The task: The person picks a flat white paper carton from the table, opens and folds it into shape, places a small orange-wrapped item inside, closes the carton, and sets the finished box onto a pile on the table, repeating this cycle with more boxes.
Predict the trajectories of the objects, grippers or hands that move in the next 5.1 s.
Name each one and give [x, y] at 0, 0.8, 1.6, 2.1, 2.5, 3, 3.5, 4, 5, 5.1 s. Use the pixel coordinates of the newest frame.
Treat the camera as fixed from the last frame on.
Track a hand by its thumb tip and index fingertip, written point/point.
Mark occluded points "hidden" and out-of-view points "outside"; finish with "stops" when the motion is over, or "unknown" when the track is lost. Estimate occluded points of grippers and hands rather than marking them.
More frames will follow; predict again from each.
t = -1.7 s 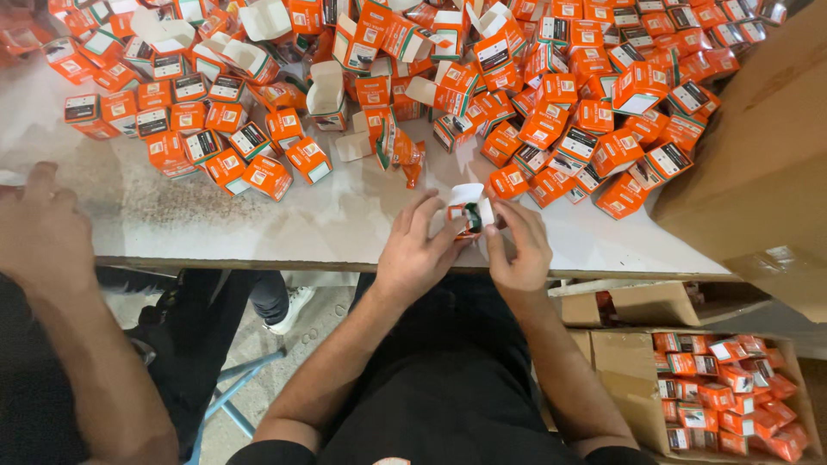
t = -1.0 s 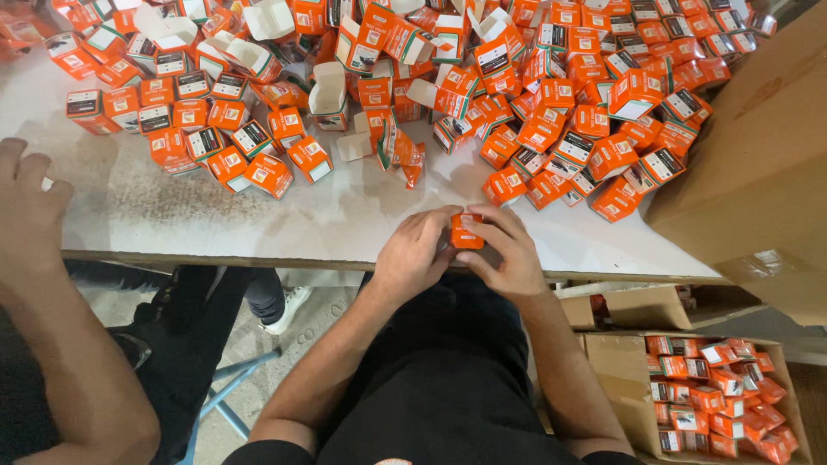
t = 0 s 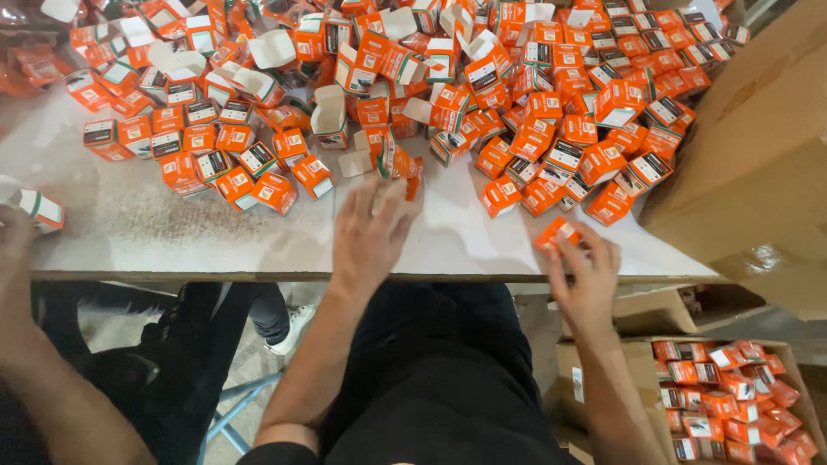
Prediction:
small orange and white carton: [557, 238] [574, 218] stops
small orange and white carton: [329, 119] [329, 114] [468, 242] [445, 242] [456, 226] [451, 239] [456, 235] [459, 231] stops
orange plastic-wrapped item: [404, 171] hidden [494, 250] [486, 258] [486, 249] [475, 231] [456, 240] [453, 242] hidden hidden
left hand: [412, 224]/[412, 190] [323, 135]/[317, 119] [460, 278]/[454, 247] [428, 262]/[431, 243] [450, 254]/[446, 222] [452, 261]/[447, 216] [453, 263]/[451, 234] [453, 263]/[452, 230] [448, 261]/[455, 237] [449, 261]/[456, 238]
right hand: [551, 253]/[557, 235] [439, 257]/[449, 250] [477, 243]/[488, 224] [468, 238]/[472, 238] [469, 258]/[482, 219] [480, 257]/[494, 229] [461, 241]/[468, 225] [463, 248]/[462, 229] [467, 247]/[476, 219] [466, 247]/[475, 217]

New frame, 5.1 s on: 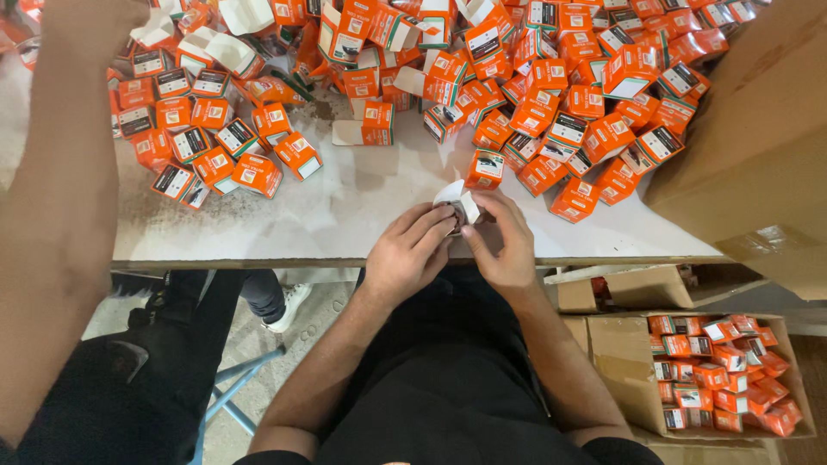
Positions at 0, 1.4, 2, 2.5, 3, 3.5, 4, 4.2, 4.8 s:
small orange and white carton: [456, 211] [455, 224] [460, 228] [536, 194] stops
orange plastic-wrapped item: [270, 92] [270, 92] [270, 92] [304, 89] [340, 85] [449, 253] [478, 239] [484, 238] [478, 236]
left hand: [446, 243]/[452, 219] [440, 248]/[441, 235] [440, 251]/[444, 236] [304, 89]/[294, 66] [325, 102]/[320, 80] [443, 230]/[438, 219] [438, 240]/[445, 223] [437, 243]/[445, 227] [376, 142]/[348, 104]
right hand: [463, 228]/[472, 196] [452, 242]/[451, 225] [468, 250]/[462, 230] [534, 213]/[546, 193] [520, 235]/[533, 216] [422, 268]/[461, 212] [487, 218]/[484, 205] [496, 215]/[488, 205] [487, 212]/[482, 220]

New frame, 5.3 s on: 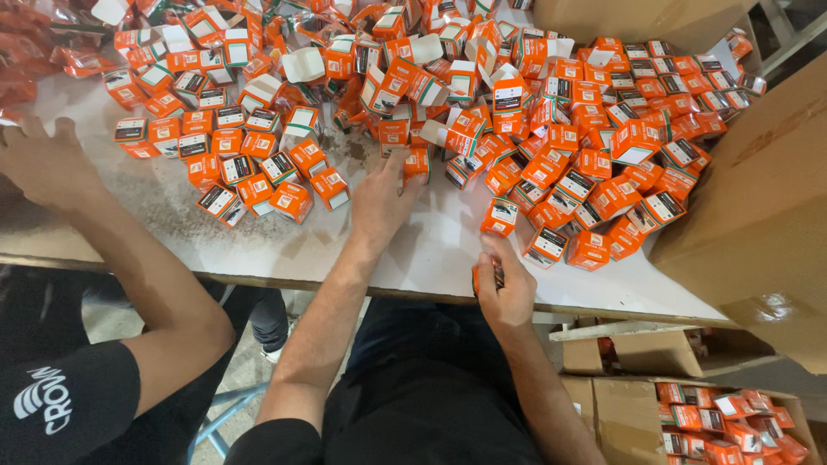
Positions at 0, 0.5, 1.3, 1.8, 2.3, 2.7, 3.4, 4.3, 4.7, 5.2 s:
small orange and white carton: [412, 164] [437, 191] [472, 253] stops
orange plastic-wrapped item: [487, 276] [494, 284] [504, 270] [501, 264] [500, 264] [498, 264] [494, 246] [462, 262] [462, 262] hidden
left hand: [422, 179]/[407, 152] [424, 220]/[440, 189] [444, 285]/[464, 263] [441, 277]/[456, 256] [456, 284]/[456, 252] [463, 276]/[464, 235] [464, 277]/[465, 229] [467, 277]/[467, 239] [462, 281]/[461, 243] [458, 281]/[466, 258]
right hand: [484, 257]/[487, 244] [505, 261]/[498, 244] [479, 257]/[497, 238] [486, 252]/[502, 241] [483, 250]/[494, 242] [471, 272]/[504, 247] [493, 266]/[511, 238] [476, 261]/[482, 250] [467, 275]/[473, 250] [461, 274]/[471, 247]

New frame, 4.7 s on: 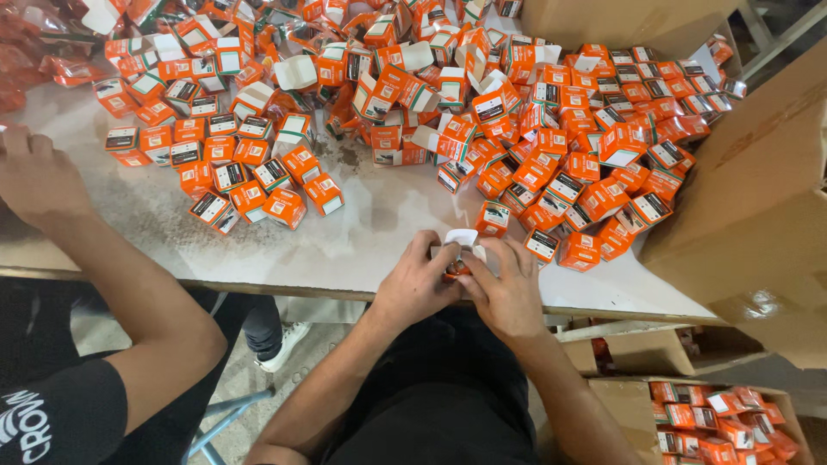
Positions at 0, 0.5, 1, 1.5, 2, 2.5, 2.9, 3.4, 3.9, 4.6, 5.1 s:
small orange and white carton: [459, 257] [460, 254] [456, 257] [457, 267] [461, 250] [480, 195] stops
small orange and white carton: [386, 143] [386, 143] [386, 143] [386, 143] [386, 143] [383, 143] [380, 143] [352, 166] stops
orange plastic-wrapped item: hidden hidden hidden hidden hidden hidden hidden [333, 120] [380, 110] [471, 266] [456, 273]
left hand: [456, 285]/[455, 247] [453, 284]/[460, 261] [449, 286]/[446, 270] [448, 287]/[441, 256] [441, 273]/[448, 257] [404, 154]/[406, 134] [367, 144]/[367, 136] [333, 132]/[321, 113] [357, 137]/[355, 131] [473, 195]/[483, 189] [462, 172]/[479, 136]
right hand: [461, 278]/[467, 254] [455, 278]/[465, 250] [457, 277]/[464, 256] [456, 280]/[457, 258] [466, 287]/[466, 261] [474, 280]/[477, 268] [475, 277]/[478, 265] [475, 277]/[478, 267] [468, 278]/[481, 253] [453, 272]/[473, 236] [453, 270]/[449, 259]

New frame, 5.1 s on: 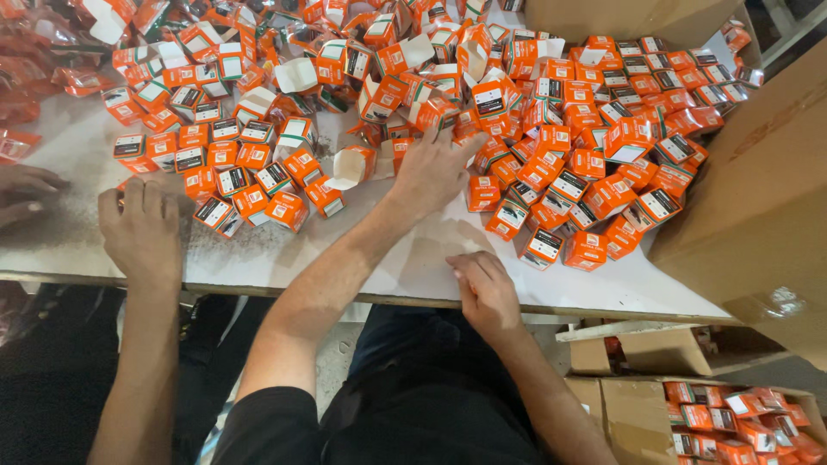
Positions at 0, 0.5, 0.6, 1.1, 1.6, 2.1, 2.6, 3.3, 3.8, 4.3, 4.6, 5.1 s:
small orange and white carton: [437, 129] [437, 231] [439, 247] [450, 252] [454, 254] [458, 255] [455, 256] [458, 256] [458, 256] [462, 249] [461, 250] [462, 261]
orange plastic-wrapped item: [460, 274] [492, 281] [498, 283] [488, 273] [491, 280] [508, 296] [460, 263] [459, 263] [457, 263] [461, 258] [463, 255] hidden
left hand: [465, 171]/[482, 134] [429, 242]/[447, 215] [426, 260]/[441, 236] [431, 267]/[437, 258] [457, 285]/[442, 256] [458, 285]/[463, 235] [461, 285]/[457, 237] [458, 282]/[457, 245] [459, 282]/[456, 244] [451, 281]/[457, 256] [456, 279]/[454, 263] [457, 285]/[449, 265]
right hand: [457, 271]/[452, 260] [477, 266]/[473, 262] [482, 262]/[476, 259] [471, 260]/[478, 250] [472, 266]/[481, 256] [489, 301]/[517, 272] [471, 275]/[462, 253] [467, 254]/[471, 247] [464, 271]/[467, 249] [466, 268]/[469, 245] [479, 269]/[484, 240] [468, 269]/[478, 245]

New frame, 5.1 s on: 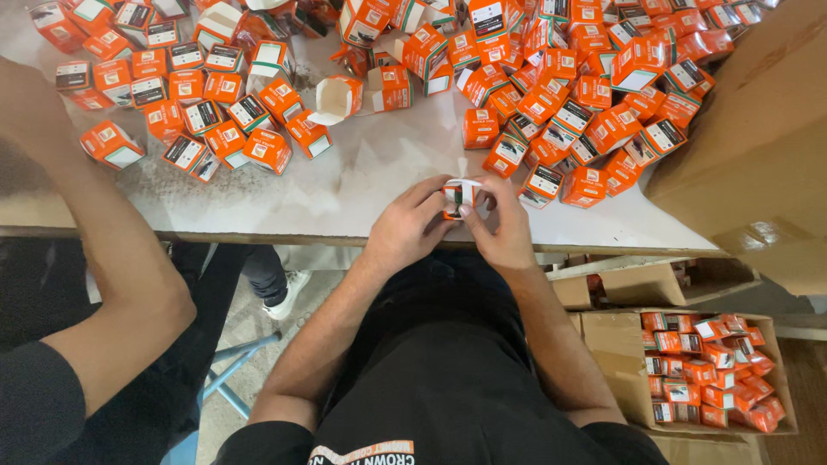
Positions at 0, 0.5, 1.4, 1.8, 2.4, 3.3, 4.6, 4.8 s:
small orange and white carton: [459, 200] [459, 205] [456, 204] [536, 133] stops
small orange and white carton: [389, 88] [389, 88] [389, 88] [389, 88] [389, 88] [389, 88] [449, 180] [451, 179]
orange plastic-wrapped item: [351, 59] [351, 59] [351, 59] [351, 59] [395, 49] [512, 205] [483, 200] [481, 200]
left hand: [453, 225]/[445, 205] [455, 226]/[441, 200] [447, 229]/[449, 217] [411, 159]/[412, 132] [382, 83]/[369, 58] [450, 178]/[441, 161] [432, 210]/[430, 196] [449, 209]/[437, 187]
right hand: [464, 209]/[473, 183] [470, 207]/[461, 185] [467, 230]/[455, 200] [528, 165]/[540, 137] [470, 214]/[485, 178] [507, 185]/[505, 179] [470, 187]/[476, 184] [468, 189]/[470, 189]

